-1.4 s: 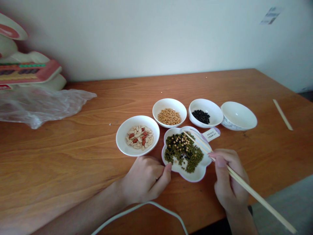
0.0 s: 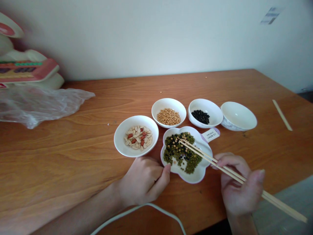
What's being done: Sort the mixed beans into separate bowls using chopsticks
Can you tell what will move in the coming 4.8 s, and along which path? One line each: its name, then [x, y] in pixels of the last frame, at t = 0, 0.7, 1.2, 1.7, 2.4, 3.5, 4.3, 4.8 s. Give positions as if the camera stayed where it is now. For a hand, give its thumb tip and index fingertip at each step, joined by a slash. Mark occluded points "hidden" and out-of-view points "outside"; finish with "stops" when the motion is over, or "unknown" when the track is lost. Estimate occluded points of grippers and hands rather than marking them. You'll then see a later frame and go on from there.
pair of wooden chopsticks: [235, 176] [234, 175] [233, 174] [243, 179] [237, 166] [234, 174] [235, 178] [234, 178]
right hand: [266, 173]/[219, 168] [265, 172]/[218, 167] [263, 169]/[218, 167] [291, 186]/[234, 174] [284, 177]/[225, 158] [241, 165]/[215, 162] [244, 170]/[216, 167] [240, 167]/[215, 163]

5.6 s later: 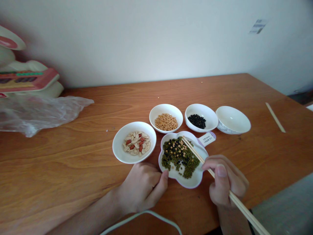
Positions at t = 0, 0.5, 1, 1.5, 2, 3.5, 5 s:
pair of wooden chopsticks: [220, 182] [220, 182] [223, 182] [221, 180] [226, 184] [230, 179] [235, 183]
right hand: [216, 168]/[204, 171] [225, 173]/[206, 173] [232, 172]/[208, 173] [229, 170]/[207, 169] [246, 181]/[211, 176] [271, 177]/[214, 172] [285, 189]/[221, 177]

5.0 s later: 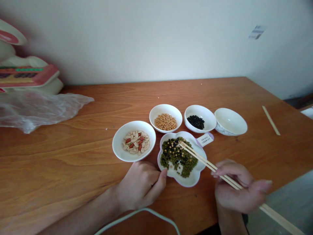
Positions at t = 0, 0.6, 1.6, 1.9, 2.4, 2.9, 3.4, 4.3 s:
pair of wooden chopsticks: [231, 182] [224, 165] [212, 166] [214, 166] [222, 171] [211, 165] [211, 166] [219, 169]
right hand: [278, 188]/[218, 176] [266, 161]/[208, 155] [245, 154]/[201, 168] [247, 156]/[203, 168] [276, 170]/[208, 169] [242, 158]/[198, 163] [236, 155]/[197, 163] [264, 165]/[207, 166]

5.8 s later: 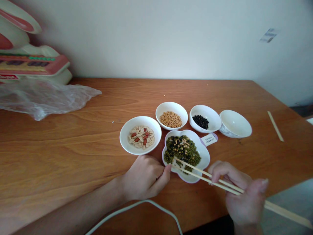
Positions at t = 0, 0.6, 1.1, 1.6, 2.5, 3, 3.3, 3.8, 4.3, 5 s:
pair of wooden chopsticks: [232, 189] [229, 193] [229, 193] [240, 185] [254, 197] [257, 199] [256, 196] [253, 196] [246, 194] [244, 194]
right hand: [277, 187]/[216, 188] [274, 194]/[220, 196] [273, 195]/[217, 196] outside/[237, 188] [289, 194]/[234, 191] [263, 177]/[232, 191] [259, 172]/[231, 185] [275, 183]/[230, 188] [262, 178]/[218, 181] [271, 185]/[218, 185]

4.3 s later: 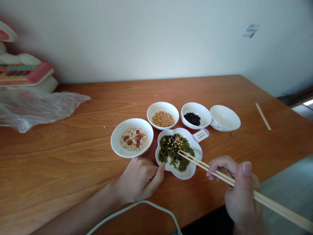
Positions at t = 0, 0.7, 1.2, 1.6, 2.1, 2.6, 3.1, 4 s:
pair of wooden chopsticks: [235, 183] [233, 184] [237, 183] [238, 180] [234, 182] [232, 181] [236, 184] [219, 183]
right hand: [247, 167]/[210, 174] [255, 173]/[211, 178] [276, 177]/[219, 178] [275, 173]/[217, 174] [252, 166]/[210, 172] [245, 167]/[208, 173] [263, 177]/[214, 178] [255, 189]/[209, 183]

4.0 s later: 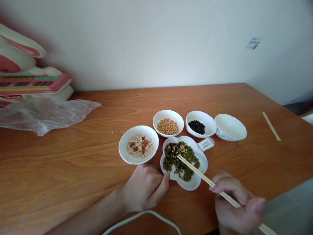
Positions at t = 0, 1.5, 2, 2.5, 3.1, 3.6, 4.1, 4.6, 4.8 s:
pair of wooden chopsticks: [226, 196] [238, 201] [230, 178] [220, 188] [220, 187] [222, 191] [223, 194] stops
right hand: [265, 205]/[215, 195] outside/[230, 200] [273, 182]/[215, 170] [258, 190]/[207, 186] [247, 181]/[207, 185] [253, 189]/[207, 189] [267, 201]/[209, 191] [258, 198]/[207, 190] [259, 199]/[207, 193]

